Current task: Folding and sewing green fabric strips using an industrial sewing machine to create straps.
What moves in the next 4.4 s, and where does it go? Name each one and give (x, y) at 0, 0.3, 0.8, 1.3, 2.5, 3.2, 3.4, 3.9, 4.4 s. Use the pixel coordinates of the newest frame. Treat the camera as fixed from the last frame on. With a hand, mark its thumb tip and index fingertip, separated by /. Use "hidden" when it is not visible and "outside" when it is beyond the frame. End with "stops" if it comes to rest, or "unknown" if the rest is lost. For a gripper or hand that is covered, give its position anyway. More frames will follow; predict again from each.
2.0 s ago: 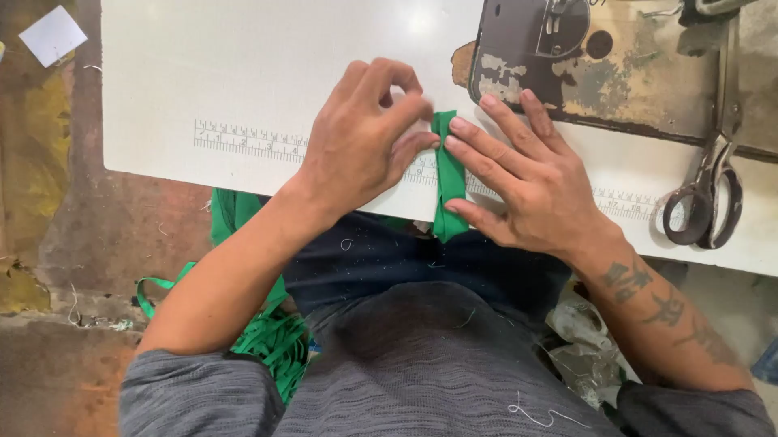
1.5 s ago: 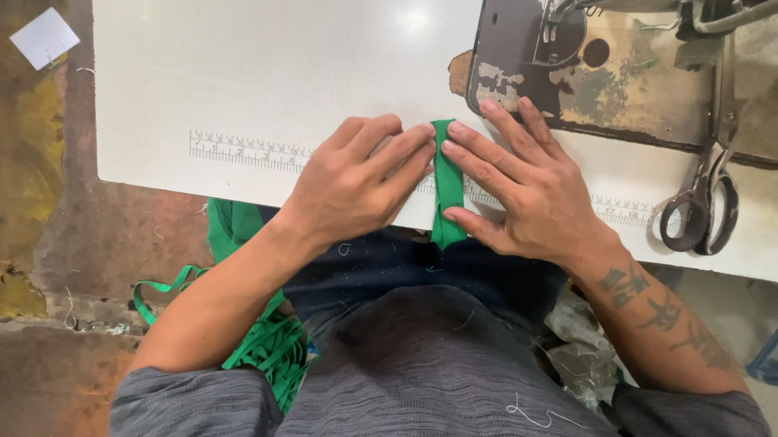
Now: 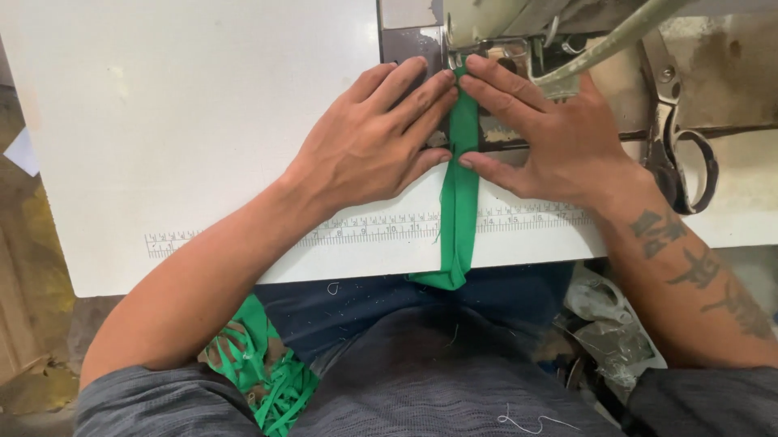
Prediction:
green fabric strip: (461, 188) (462, 186) (462, 188) (464, 192) (466, 242) (468, 231) stops
left hand: (454, 155)/(453, 88) (453, 152)/(449, 90) (449, 152)/(462, 104) (457, 147)/(465, 98) (457, 306)/(465, 288) (455, 301)/(457, 293) (452, 302)/(456, 291) (451, 301)/(458, 292) (442, 257)/(460, 227)
right hand: (462, 162)/(464, 79) (464, 160)/(466, 78) (489, 80)/(479, 55) (510, 43)/(543, 12) (473, 335)/(483, 339) (457, 252)/(460, 199) (456, 253)/(458, 199) (458, 250)/(455, 202) (455, 256)/(463, 198)

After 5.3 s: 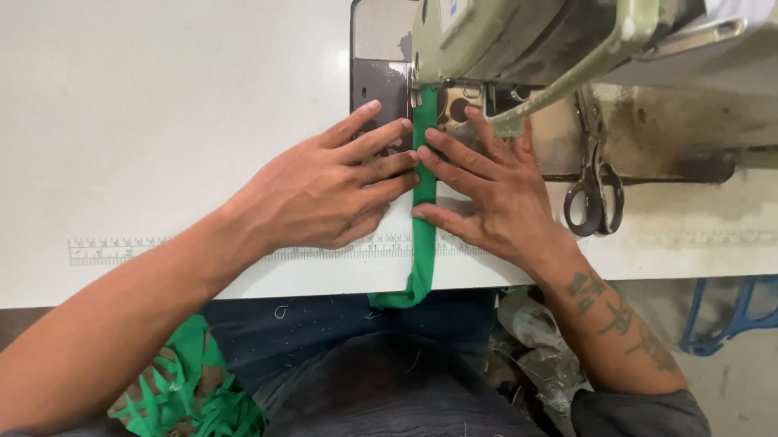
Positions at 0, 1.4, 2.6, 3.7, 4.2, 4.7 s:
green fabric strip: (424, 200) (421, 260) (424, 252) (423, 208) (423, 219) (414, 239)
left hand: (391, 211)/(417, 178) (409, 330)/(415, 319) (407, 321)/(415, 312) (404, 259)/(412, 212) (404, 213)/(417, 178) (388, 314)/(381, 298)
right hand: (415, 211)/(420, 152) (423, 348)/(438, 352) (411, 278)/(413, 230) (409, 232)/(415, 182) (420, 192)/(414, 144) (415, 313)/(426, 298)

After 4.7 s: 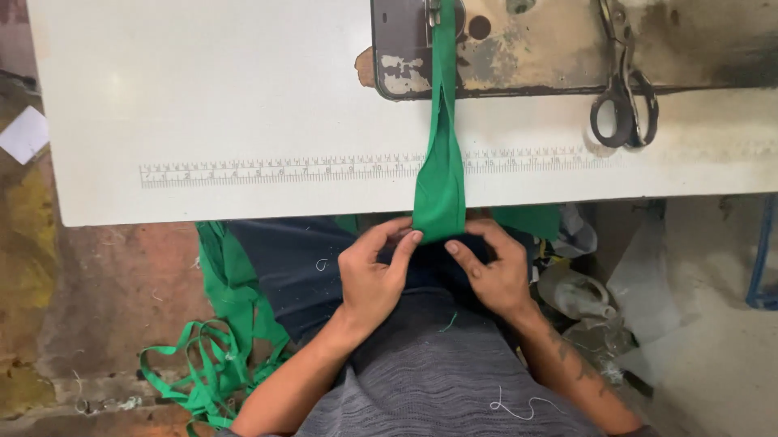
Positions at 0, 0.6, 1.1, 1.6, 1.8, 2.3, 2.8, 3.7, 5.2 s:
green fabric strip: (441, 164) (447, 172) (448, 153) (446, 154) (443, 130) (445, 116) (442, 104) (446, 166) (444, 164)
left hand: (419, 234)/(411, 219) (444, 248)/(448, 234) (440, 243)/(442, 233) (440, 247)/(441, 233) (431, 203)/(446, 177) (432, 178)/(440, 141) (419, 124)/(437, 88) (433, 241)/(426, 222) (434, 247)/(440, 232)
right hand: (447, 242)/(456, 228) (452, 265)/(459, 269) (449, 268)/(463, 270) (436, 188)/(435, 132) (441, 195)/(438, 147) (438, 178)/(439, 122) (440, 123)/(435, 65) (441, 266)/(453, 262) (439, 186)/(439, 128)

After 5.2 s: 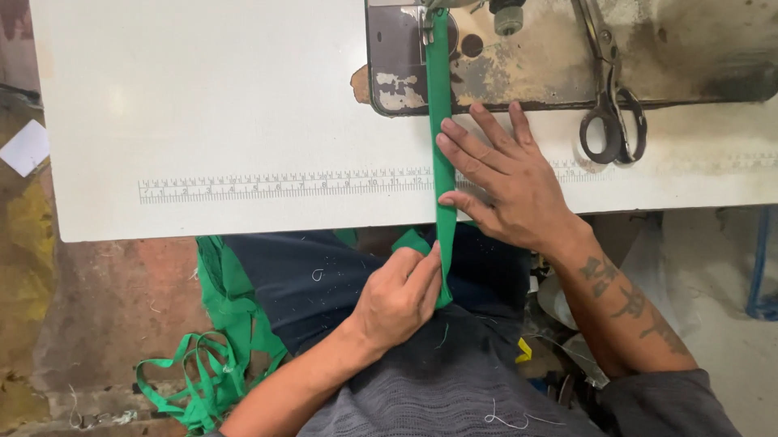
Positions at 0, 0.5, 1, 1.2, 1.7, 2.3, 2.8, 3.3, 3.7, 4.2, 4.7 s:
green fabric strip: (444, 176) (441, 176) (442, 159) (442, 141) (441, 118) (440, 160) (437, 207) (443, 194) (443, 183) (440, 175) (440, 170)
left hand: (435, 258)/(441, 243) (431, 245)/(427, 239) (427, 213)/(437, 177) (426, 185)/(437, 151) (422, 131)/(432, 99) (389, 239)/(397, 223) (426, 266)/(417, 243) (434, 263)/(438, 251) (436, 258)/(428, 271) (433, 255)/(427, 270) (432, 248)/(446, 212)
right hand: (439, 197)/(439, 140) (435, 199)/(433, 147) (439, 200)/(435, 147) (437, 178)/(434, 121) (440, 120)/(430, 72) (408, 226)/(457, 212) (449, 315)/(469, 301) (446, 310)/(455, 322) (448, 312)/(456, 303) (430, 198)/(424, 134) (444, 224)/(434, 181)

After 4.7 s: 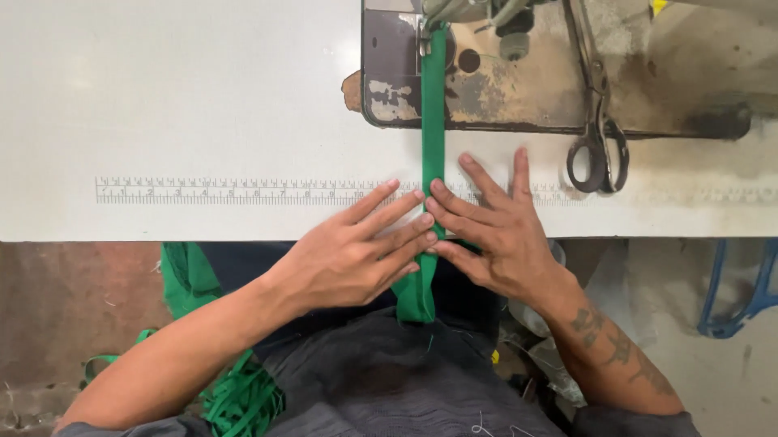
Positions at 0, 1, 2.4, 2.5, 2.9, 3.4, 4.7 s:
green fabric strip: (433, 188) (431, 133) (428, 222) (431, 219) (429, 195) (429, 169) (428, 142)
left hand: (420, 268)/(437, 233) (419, 170)/(429, 132) (415, 283)/(421, 272) (415, 282)/(420, 270) (412, 278)/(419, 272) (415, 270)/(423, 245) (409, 186)/(424, 143)
right hand: (433, 242)/(426, 200) (430, 153)/(426, 93) (430, 323)/(441, 320) (427, 322)/(439, 323) (451, 256)/(467, 240) (420, 229)/(416, 191) (427, 161)/(419, 115)

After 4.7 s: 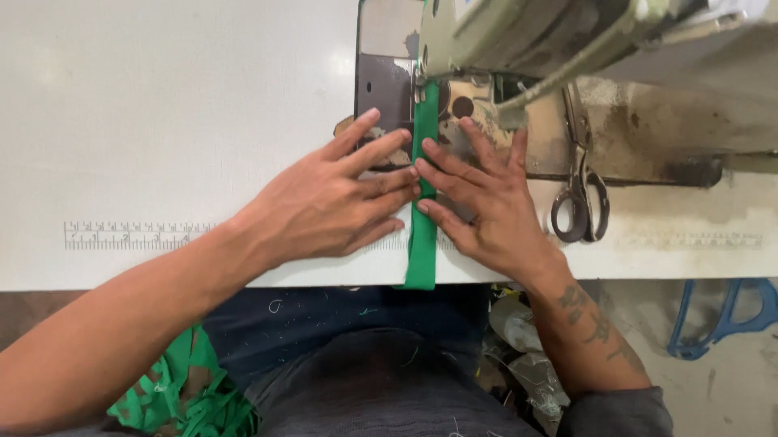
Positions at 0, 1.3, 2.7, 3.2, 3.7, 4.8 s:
green fabric strip: (424, 188) (424, 265) (423, 235) (423, 224) (424, 201) (421, 250)
left hand: (404, 233)/(421, 189) (410, 331)/(418, 319) (401, 331)/(412, 314) (401, 290)/(416, 258) (418, 259)/(420, 215) (405, 310)/(398, 291)
right hand: (422, 204)/(417, 163) (438, 356)/(440, 349) (418, 276)/(414, 228) (421, 279)/(418, 239) (423, 240)/(419, 195) (430, 315)/(446, 307)

